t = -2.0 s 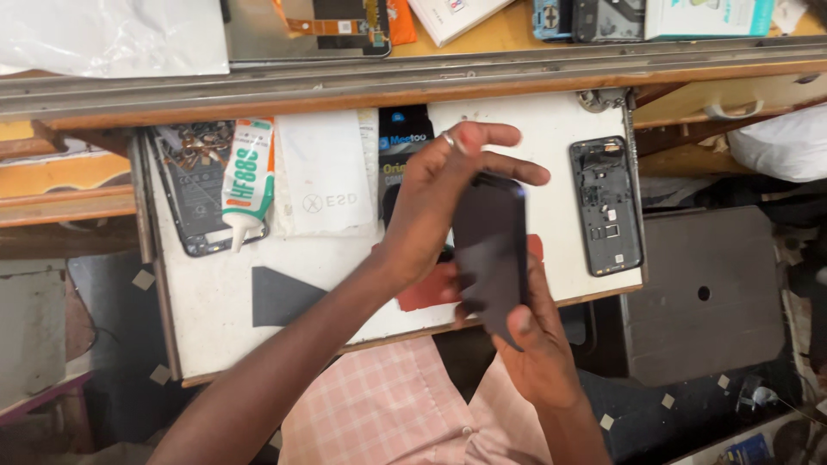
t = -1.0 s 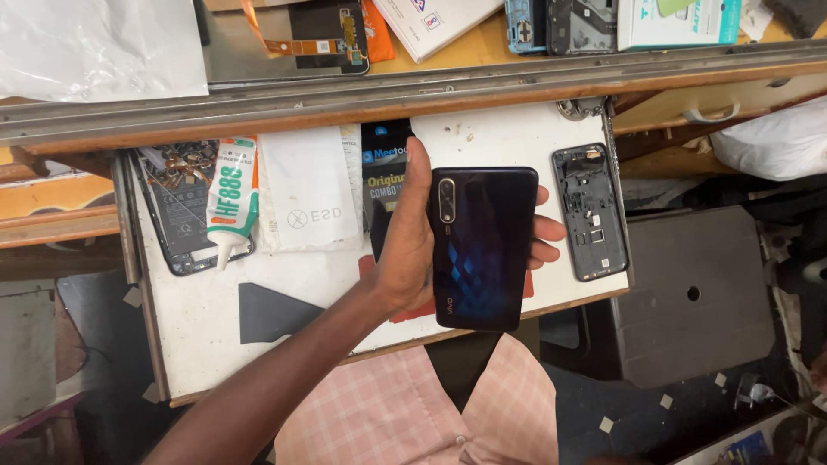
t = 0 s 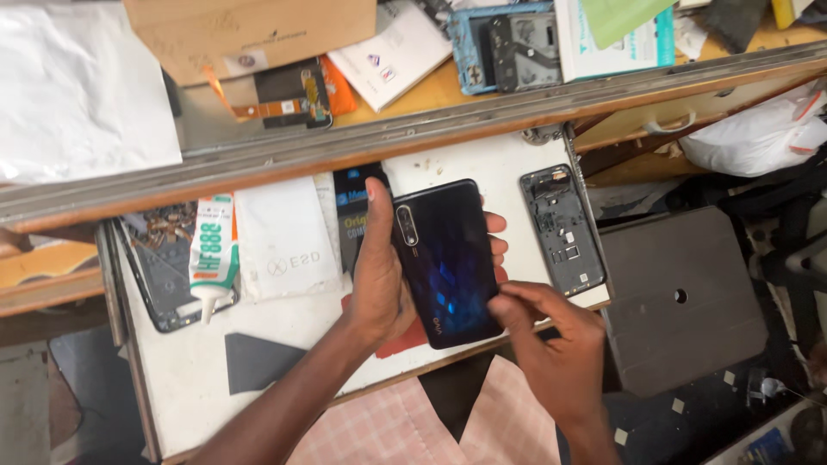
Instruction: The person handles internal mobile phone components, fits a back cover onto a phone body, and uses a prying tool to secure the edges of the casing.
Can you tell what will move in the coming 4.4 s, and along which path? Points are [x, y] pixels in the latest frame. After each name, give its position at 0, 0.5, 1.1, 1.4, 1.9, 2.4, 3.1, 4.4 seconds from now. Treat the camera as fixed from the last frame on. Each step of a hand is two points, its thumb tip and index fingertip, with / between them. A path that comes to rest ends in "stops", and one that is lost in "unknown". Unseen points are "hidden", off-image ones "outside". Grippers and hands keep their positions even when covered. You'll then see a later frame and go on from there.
dark blue Vivo phone: [448, 264] [437, 258] [308, 224] [193, 215] [204, 202] [282, 202] [296, 208] [442, 304]
small metal prying blade: hidden hidden hidden hidden hidden [432, 290] [429, 251] hidden
white ESD plastic sheet: [283, 234] [283, 234] [283, 234] [283, 234] [298, 224] [323, 222] stops
left hand: [361, 186]/[478, 203] [354, 174]/[463, 184] [131, 150]/[304, 128] outside/[142, 108] outside/[148, 109] [101, 148]/[259, 123] [118, 150]/[275, 127] [458, 261]/[483, 253]
right hand: [496, 302]/[503, 283] [486, 330]/[482, 324] [506, 254]/[497, 251] [357, 253]/[367, 227] [322, 239]/[344, 222] [422, 308]/[424, 273] [438, 248]/[436, 230] [598, 204]/[560, 253]

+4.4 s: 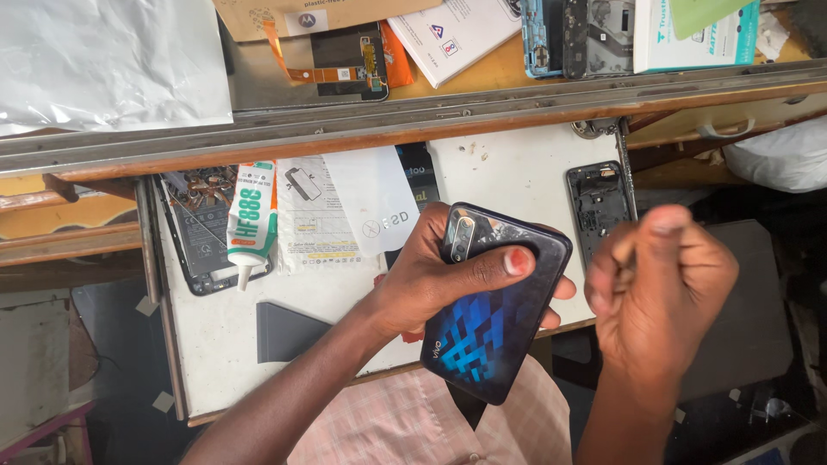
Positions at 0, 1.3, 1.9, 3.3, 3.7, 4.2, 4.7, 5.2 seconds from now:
dark blue Vivo phone: [495, 302] [478, 282] [483, 282] [471, 259] [487, 246] [476, 346] [459, 354] [456, 368]
small metal prying blade: hidden hidden [610, 227] [591, 235] [597, 220] [391, 135] [527, 311] [529, 314]
left hand: [521, 259]/[544, 252] [494, 217]/[522, 215] [504, 225]/[527, 224] [484, 195]/[511, 194] [455, 193]/[467, 185] [488, 340]/[492, 313] [467, 319]/[477, 312] [476, 346]/[478, 336]
right hand: [681, 213]/[622, 259] [635, 248]/[599, 264] [595, 239]/[585, 217] [579, 245]/[606, 228] [580, 231]/[588, 229] [403, 193]/[391, 163] [530, 326]/[546, 296] [537, 325]/[549, 307]

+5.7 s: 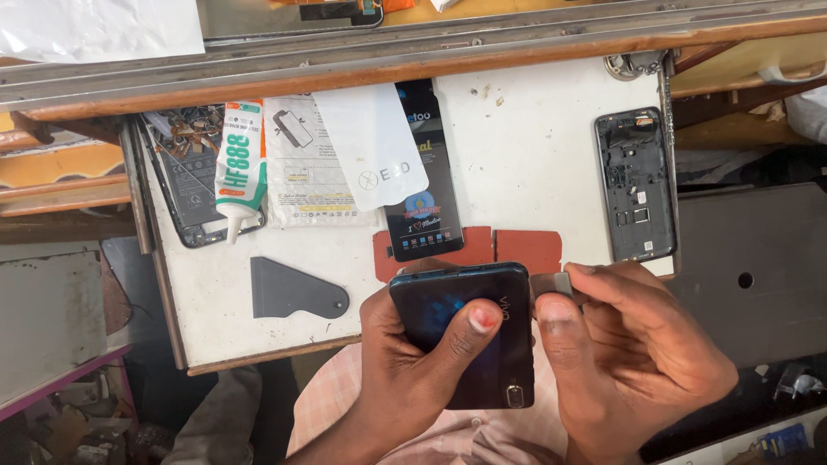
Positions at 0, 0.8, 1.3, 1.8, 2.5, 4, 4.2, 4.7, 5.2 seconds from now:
dark blue Vivo phone: [465, 333] [462, 326] [464, 323] [465, 321] [462, 319] [466, 322] [474, 323] [477, 321] [478, 315]
small metal prying blade: [550, 284] [535, 277] [537, 279] [538, 277] [528, 272] [530, 261] [533, 257] [532, 250] [539, 243]
left hand: [491, 310]/[496, 300] [486, 304]/[491, 295] [490, 307]/[494, 295] [492, 304]/[493, 292] [488, 301]/[491, 285] [498, 288]/[478, 262] [505, 287]/[484, 266] [508, 282]/[489, 263] [520, 277]/[499, 257]
right hand: [556, 294]/[581, 268] [547, 291]/[571, 264] [546, 290]/[575, 270] [547, 291]/[577, 272] [539, 289]/[567, 266] [533, 280]/[541, 262] [538, 280]/[547, 262] [537, 269]/[547, 251] [544, 262]/[553, 236]

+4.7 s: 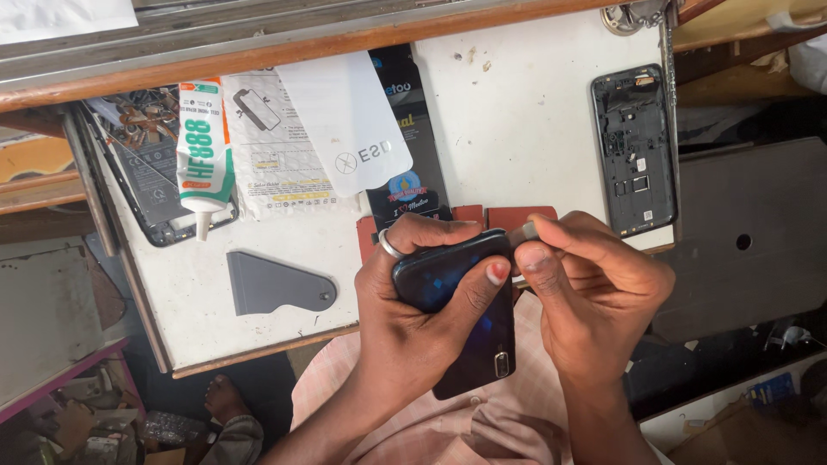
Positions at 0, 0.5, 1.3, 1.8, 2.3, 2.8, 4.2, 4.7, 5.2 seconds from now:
dark blue Vivo phone: [463, 310] [463, 305] [455, 306] [446, 305] [468, 244] [450, 226] [441, 286] [442, 234] [439, 230]
small metal prying blade: [522, 234] [530, 226] [521, 238] [511, 247] [533, 212] [509, 214] [544, 148] stops
white ESD plastic sheet: [344, 121] [344, 121] [344, 121] [344, 121] [344, 121] [344, 121] [346, 112] [640, 118] [589, 163]
left hand: [496, 267]/[475, 245] [509, 261]/[486, 240] [480, 227]/[474, 215] [463, 209]/[483, 192] [483, 130]/[532, 159] [445, 108]/[514, 138] [386, 164]/[521, 227] [435, 118]/[514, 126] [443, 132]/[499, 121]
right hand: [529, 249]/[540, 229] [536, 241]/[546, 212] [530, 256]/[534, 235] [528, 255]/[527, 231] [537, 226]/[542, 201] [519, 225]/[518, 206] [362, 110]/[404, 117] [625, 181]/[623, 152] [635, 211]/[628, 202]

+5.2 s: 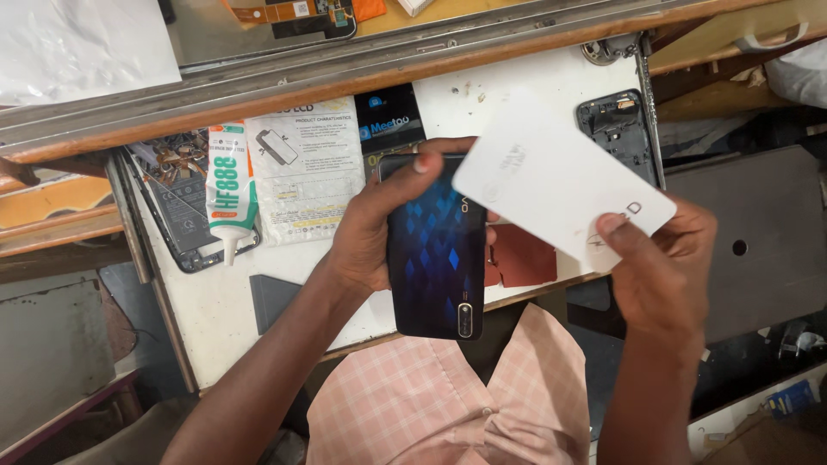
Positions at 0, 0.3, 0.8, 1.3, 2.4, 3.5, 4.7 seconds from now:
dark blue Vivo phone: [435, 247] [444, 250] [450, 259] [449, 253] [453, 242] [457, 244] [448, 250]
white ESD plastic sheet: [563, 182] [590, 184] [643, 176] [671, 219] [669, 257] [682, 236] [655, 161]
left hand: [432, 164]/[481, 151] [473, 185]/[489, 162] [479, 193]/[492, 175] [469, 185]/[490, 164] [482, 196]/[490, 171] [490, 213]/[493, 186] [478, 193]/[486, 176]
right hand: [610, 222]/[604, 214] [629, 204]/[633, 188] [546, 173]/[563, 142] [543, 215]/[562, 181] [537, 214]/[552, 189] [520, 206]/[534, 191] [502, 203]/[509, 196]

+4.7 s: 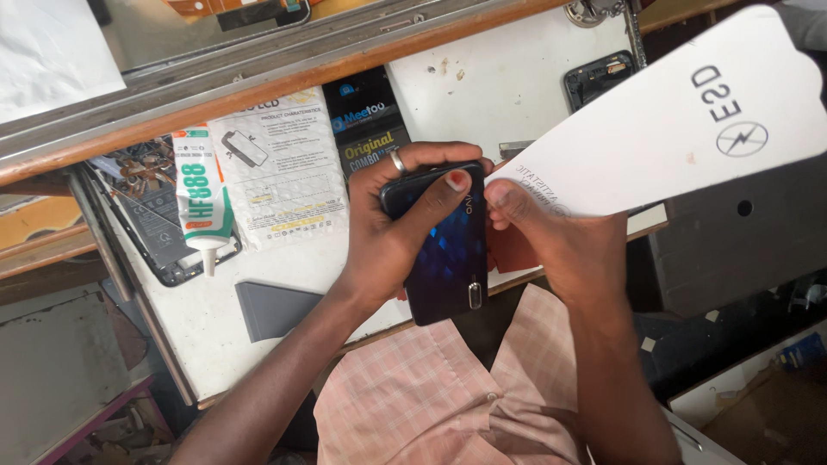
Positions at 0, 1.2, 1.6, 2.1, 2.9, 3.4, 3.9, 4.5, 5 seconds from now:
dark blue Vivo phone: [439, 242] [407, 224] [408, 207] [399, 173] [400, 195] [389, 191] [396, 186] [381, 201] [371, 186]
white ESD plastic sheet: [665, 129] [626, 252] [605, 202] [612, 155] [613, 204] [637, 237] [621, 178] [624, 230] [590, 203]
left hand: [467, 177]/[476, 156] [392, 127]/[418, 102] [346, 88]/[397, 96] [320, 136]/[451, 141] [326, 162]/[448, 157] [328, 178]/[427, 143] [356, 159]/[428, 138] [351, 203]/[391, 155] [284, 256]/[323, 133]
right hand: [496, 184]/[504, 175] [497, 263]/[489, 272] [482, 261]/[484, 250] [487, 211]/[480, 201] [487, 253]/[478, 244] [509, 257]/[504, 254] [489, 241]/[484, 244] [505, 245]/[499, 242] [481, 253]/[482, 224]

